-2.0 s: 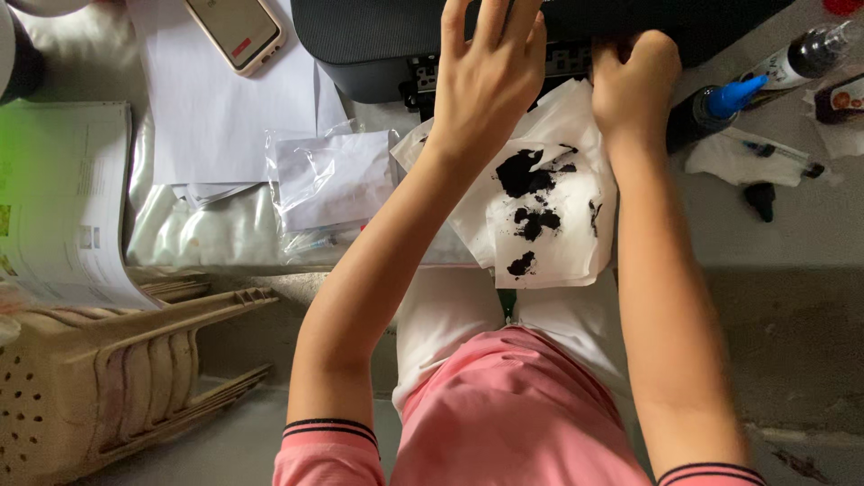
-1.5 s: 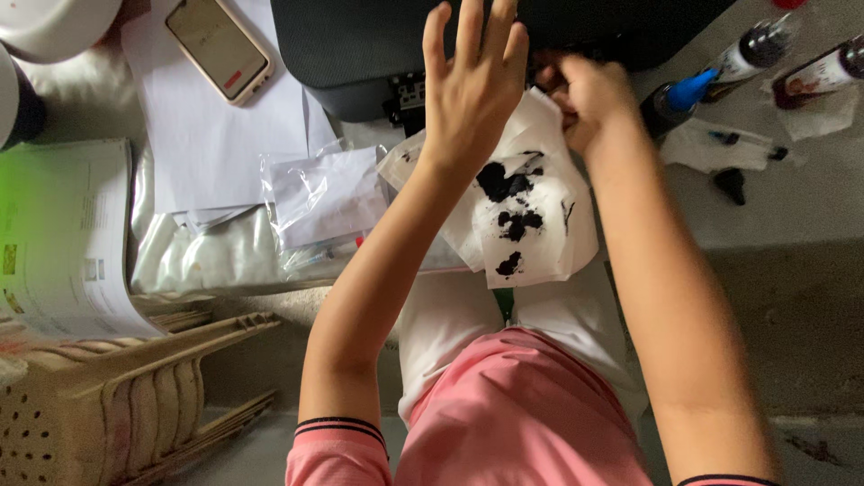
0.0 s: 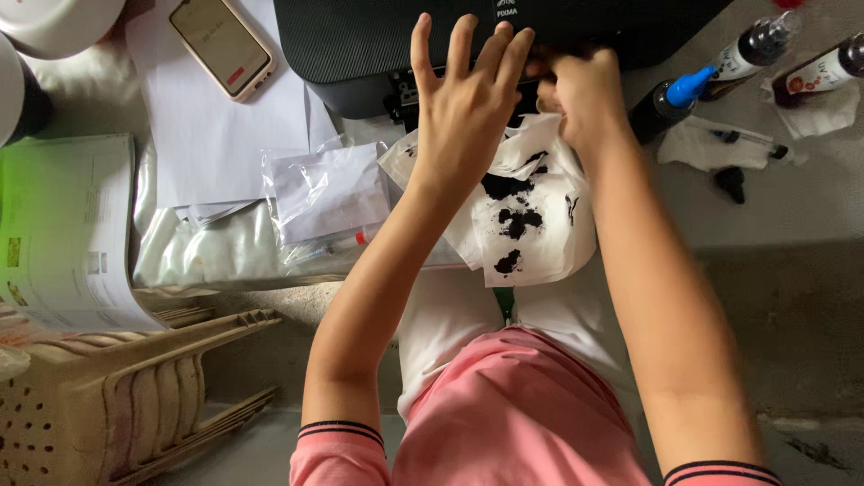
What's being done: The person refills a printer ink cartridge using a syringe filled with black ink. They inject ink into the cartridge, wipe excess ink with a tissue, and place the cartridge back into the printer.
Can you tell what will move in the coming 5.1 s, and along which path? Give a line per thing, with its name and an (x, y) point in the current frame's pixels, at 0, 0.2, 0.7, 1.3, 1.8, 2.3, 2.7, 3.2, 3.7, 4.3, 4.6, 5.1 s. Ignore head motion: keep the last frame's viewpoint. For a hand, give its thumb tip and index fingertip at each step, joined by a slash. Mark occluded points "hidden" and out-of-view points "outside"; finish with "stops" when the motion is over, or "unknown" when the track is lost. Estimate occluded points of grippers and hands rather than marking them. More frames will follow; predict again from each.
left hand: (511, 89)/(524, 23) (496, 47)/(513, 1) (505, 32)/(503, 30) (493, 21)/outside (494, 106)/(474, 66) (491, 194)/(487, 179) (480, 150)/(473, 135) (498, 92)/(493, 73) (509, 71)/(493, 51) (496, 81)/(490, 61) (493, 84)/(490, 61) (470, 67)/(478, 33)
right hand: (551, 57)/(544, 46) (568, 58)/(569, 62) (570, 28)/(566, 26) (549, 61)/(580, 53) (527, 56)/(565, 57) (539, 62)/(568, 45) (562, 51)/(559, 49) (551, 48)/(550, 62) (554, 57)/(552, 70) (547, 54)/(543, 44) (541, 64)/(534, 66) (536, 56)/(532, 51)

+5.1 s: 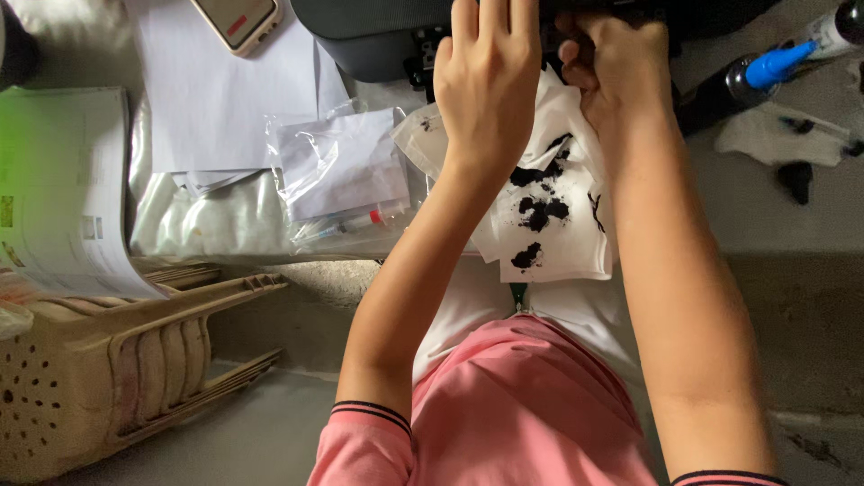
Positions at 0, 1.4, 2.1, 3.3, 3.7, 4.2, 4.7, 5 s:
black nozzle cap: (795, 181) (795, 181) (795, 181) (795, 181) (795, 181) (795, 181) outside outside
left hand: (502, 30)/outside outside unknown
right hand: (582, 17)/(577, 10) (611, 7)/outside (615, 43)/(633, 33) (600, 57)/(601, 27) (696, 175)/(702, 169) (802, 218)/(844, 206) outside outside

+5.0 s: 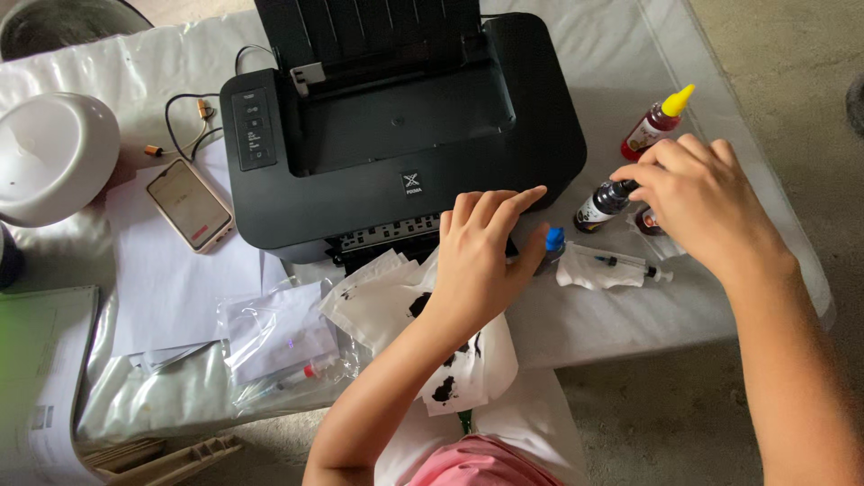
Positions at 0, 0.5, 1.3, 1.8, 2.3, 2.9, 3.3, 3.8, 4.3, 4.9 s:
black nozzle cap: (625, 186) (626, 185) (626, 185) (626, 185) (680, 205) (511, 240) (474, 243) (439, 260) (418, 242) (445, 266)
black ink bottle: (599, 207) (599, 207) (599, 207) (599, 207) (628, 222) (512, 271) (477, 289) (466, 314) (450, 273) (472, 319)
left hand: (544, 231)/(539, 187) (473, 210)/(496, 174) (384, 348)/(383, 308) (437, 320)/(407, 268) (531, 287)/(517, 233) (516, 298)/(499, 232) (478, 279)/(475, 243) (450, 321)/(467, 270) (435, 267)/(437, 242) (457, 307)/(466, 293)
right hand: (649, 208)/(622, 179) (623, 239)/(686, 192) (553, 349)/(497, 268) (621, 248)/(663, 230) (611, 235)/(647, 219) (508, 288)/(524, 240) (488, 295)/(488, 234) (479, 267)/(432, 288) (502, 271)/(466, 263) (499, 297)/(455, 319)

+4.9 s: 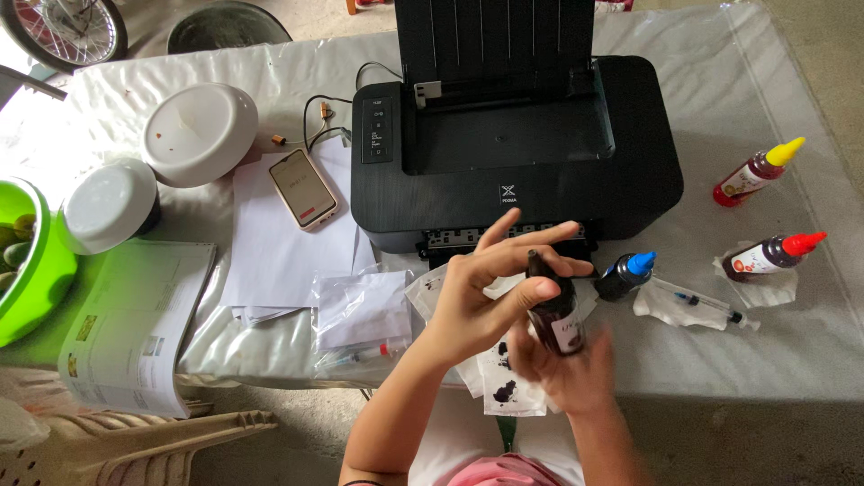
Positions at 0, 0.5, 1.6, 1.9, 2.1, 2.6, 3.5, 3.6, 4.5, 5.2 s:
black nozzle cap: (537, 265) (556, 294) (717, 177) stops
black ink bottle: (558, 316) (554, 343) (697, 197) stops
Canon 746 ink cartridge: hidden hidden hidden hidden hidden (531, 236) (545, 245) (537, 244) (549, 263) (594, 243)
left hand: (557, 293)/(562, 287) (584, 319)/(586, 294) (455, 291)/(452, 273) (463, 324)/(470, 318) (458, 332)/(465, 331) (439, 327)/(449, 317) (486, 229)/(552, 234) (485, 235)/(557, 245) (523, 255)/(570, 270) (534, 288)/(547, 234)
right hand: (576, 309)/(528, 324) (588, 359)/(552, 322) (645, 287)/(653, 285) (509, 233)/(541, 240) (504, 229)/(536, 240) (515, 241)/(548, 243) (530, 280)/(572, 267) (524, 279)/(567, 265) (530, 303)/(573, 271) (622, 237)/(576, 255)

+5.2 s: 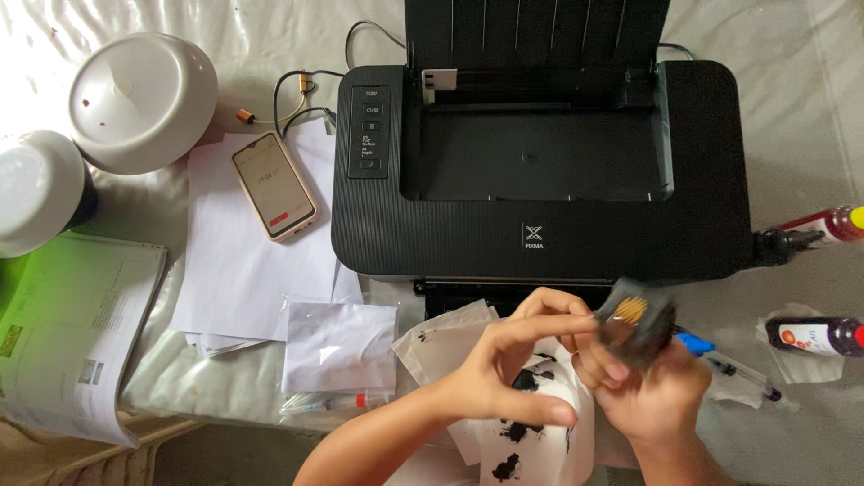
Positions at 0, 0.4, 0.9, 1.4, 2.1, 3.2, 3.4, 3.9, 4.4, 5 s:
Canon 746 ink cartridge: (635, 325) (657, 299) (657, 304) (606, 341) (546, 302) (562, 305) (566, 308) (560, 304) (565, 306) (565, 325)
left hand: (562, 422)/(585, 340) (596, 441)/(600, 335) (595, 438)/(597, 330) (579, 412)/(580, 315) (513, 302)/(563, 307) (537, 313)/(571, 313) (541, 310)/(573, 315) (532, 303)/(567, 309) (535, 302)/(570, 308) (530, 305)/(569, 329)
right hand: (674, 330)/(607, 333) (692, 327)/(619, 330) (689, 329)/(617, 327) (609, 367)/(601, 307) (564, 369)/(599, 359) (562, 344)/(578, 339) (571, 343)/(589, 340) (562, 357)/(579, 337) (569, 349)/(581, 342) (589, 343)/(604, 326)

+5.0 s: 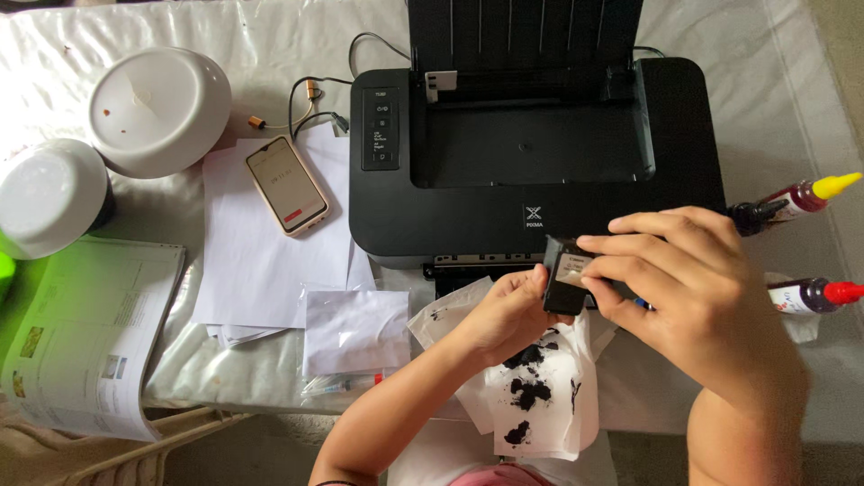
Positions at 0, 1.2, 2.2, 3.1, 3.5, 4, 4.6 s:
Canon 746 ink cartridge: (567, 278) (582, 313) (591, 324) (555, 265) (548, 258) (545, 256) (557, 278)
left hand: (534, 268)/(570, 288) (552, 306)/(589, 324) (559, 309)/(580, 341) (518, 264)/(560, 278) (514, 254)/(555, 278) (513, 249)/(555, 279) (527, 267)/(562, 293)
right hand: (590, 285)/(602, 269) (625, 323)/(624, 285) (643, 328)/(638, 298) (587, 272)/(591, 240) (572, 260)/(576, 236) (561, 245)/(569, 226) (583, 270)/(593, 252)

